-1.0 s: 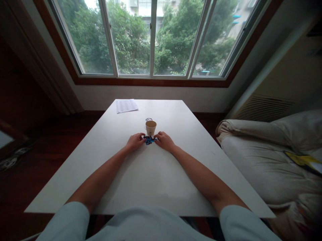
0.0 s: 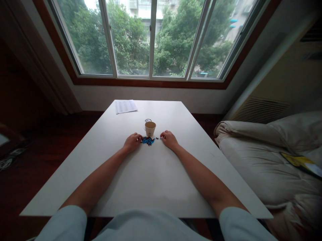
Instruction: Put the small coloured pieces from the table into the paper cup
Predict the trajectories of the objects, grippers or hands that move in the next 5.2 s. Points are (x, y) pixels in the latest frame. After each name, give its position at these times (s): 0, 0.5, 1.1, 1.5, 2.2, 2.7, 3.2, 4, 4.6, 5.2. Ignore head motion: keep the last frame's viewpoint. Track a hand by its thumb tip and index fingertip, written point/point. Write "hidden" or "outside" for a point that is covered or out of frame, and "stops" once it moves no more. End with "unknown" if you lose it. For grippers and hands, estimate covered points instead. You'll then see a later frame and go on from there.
small coloured piece: hidden hidden (156, 137) (157, 137) (157, 138) (158, 127) hidden hidden hidden hidden
small coloured piece: hidden hidden hidden hidden hidden hidden hidden (157, 139) (158, 128) hidden
right hand: (163, 138)/(161, 138) (159, 140)/(156, 140) (161, 138)/(156, 137) (159, 137)/(157, 137) (159, 138)/(158, 139) (159, 128)/(158, 128) (161, 123)/(158, 121) (158, 139)/(156, 138) (160, 127)/(160, 127) (163, 125)/(160, 124)

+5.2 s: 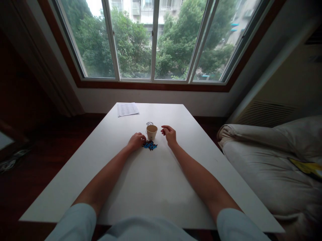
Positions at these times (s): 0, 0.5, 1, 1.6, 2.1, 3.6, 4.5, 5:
small coloured piece: (144, 141) (143, 136) (146, 131) hidden hidden hidden hidden hidden
small coloured piece: hidden hidden hidden hidden (156, 144) (159, 137) stops
left hand: (144, 141)/(146, 141) (143, 136)/(144, 136) (146, 130)/(145, 130) (145, 126)/(148, 127) (144, 145)/(146, 146) (142, 142)/(144, 143) (142, 148)/(143, 148) (143, 148)/(143, 148)
right hand: (165, 129)/(162, 127) (162, 135)/(159, 134) (162, 136)/(159, 135) (162, 136)/(158, 135) (159, 146)/(157, 146) (162, 139)/(159, 139) stops

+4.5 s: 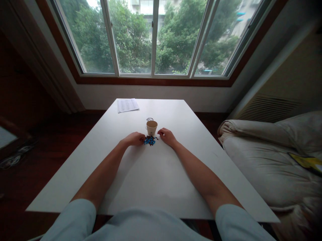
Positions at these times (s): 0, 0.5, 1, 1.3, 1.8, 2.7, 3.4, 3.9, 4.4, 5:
small coloured piece: hidden hidden hidden hidden (147, 139) (150, 133) (149, 123) (149, 121) (149, 121) hidden
left hand: (142, 143)/(143, 143) (143, 143)/(143, 143) (143, 143)/(144, 144) (143, 142)/(144, 144) (144, 143)/(145, 144) (148, 137)/(149, 138) (149, 124)/(149, 124) (150, 122)/(150, 122) (149, 123)/(149, 122) (144, 125)/(144, 123)
right hand: (162, 134)/(158, 135) (162, 134)/(158, 134) (162, 134)/(158, 135) (162, 134)/(158, 134) (161, 134)/(158, 134) (162, 134)/(158, 134) (162, 134)/(158, 134) (162, 134)/(158, 134) (162, 134)/(158, 134) (162, 128)/(159, 124)

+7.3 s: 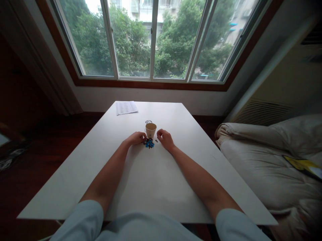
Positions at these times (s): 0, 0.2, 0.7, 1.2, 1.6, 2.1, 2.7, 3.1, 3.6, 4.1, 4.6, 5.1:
small coloured piece: (145, 140) (145, 140) (143, 131) (144, 127) (145, 128) hidden hidden hidden hidden hidden hidden hidden
left hand: (144, 140)/(146, 140) (144, 141)/(146, 141) (143, 131)/(143, 130) (143, 128)/(144, 127) (142, 129)/(145, 130) (146, 130)/(150, 124) (148, 131)/(150, 124) (144, 130)/(145, 124) (142, 131)/(142, 127) (145, 136)/(144, 137) (147, 144)/(143, 142) (146, 140)/(144, 140)
right hand: (159, 136)/(158, 135) (161, 133)/(159, 132) (161, 132)/(158, 132) (162, 132)/(158, 132) (162, 132)/(159, 132) (162, 132)/(158, 132) (159, 134)/(155, 133) (158, 134)/(154, 129) (156, 135)/(154, 127) (155, 139)/(153, 139) (155, 143)/(152, 142) (154, 143)/(153, 142)

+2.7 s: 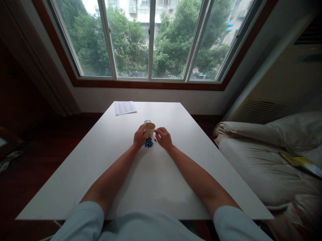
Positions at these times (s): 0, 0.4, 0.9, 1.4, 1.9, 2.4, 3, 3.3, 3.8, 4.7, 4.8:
small coloured piece: hidden hidden hidden hidden hidden (144, 139) (144, 138) (144, 135) (142, 131) hidden hidden
small coloured piece: hidden hidden hidden hidden hidden (152, 140) (153, 137) (156, 135) (161, 130) stops
left hand: (146, 130)/(148, 123) (143, 130)/(144, 124) (140, 131)/(141, 126) (144, 135)/(143, 137) (146, 143)/(142, 141) (145, 139)/(143, 140) (143, 139)/(144, 139) (143, 137)/(144, 137) (142, 132)/(142, 131) (145, 130)/(147, 127) (145, 131)/(148, 126)
right hand: (157, 133)/(154, 132) (157, 133)/(153, 128) (154, 134)/(152, 126) (154, 138)/(152, 138) (154, 142)/(151, 141) (153, 143)/(152, 142) (155, 139)/(153, 139) (158, 135)/(158, 134) (162, 131)/(161, 130) stops

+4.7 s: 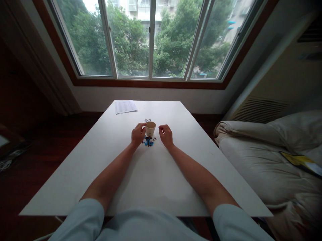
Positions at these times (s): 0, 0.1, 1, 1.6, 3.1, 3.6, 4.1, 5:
left hand: (144, 128)/(147, 125) (145, 129)/(147, 124) (142, 129)/(144, 126) (143, 137)/(145, 136) (144, 137)/(146, 137) stops
right hand: (161, 129)/(159, 128) (161, 129)/(159, 128) (155, 136)/(154, 136) (157, 136)/(156, 136) (160, 131)/(158, 130) stops

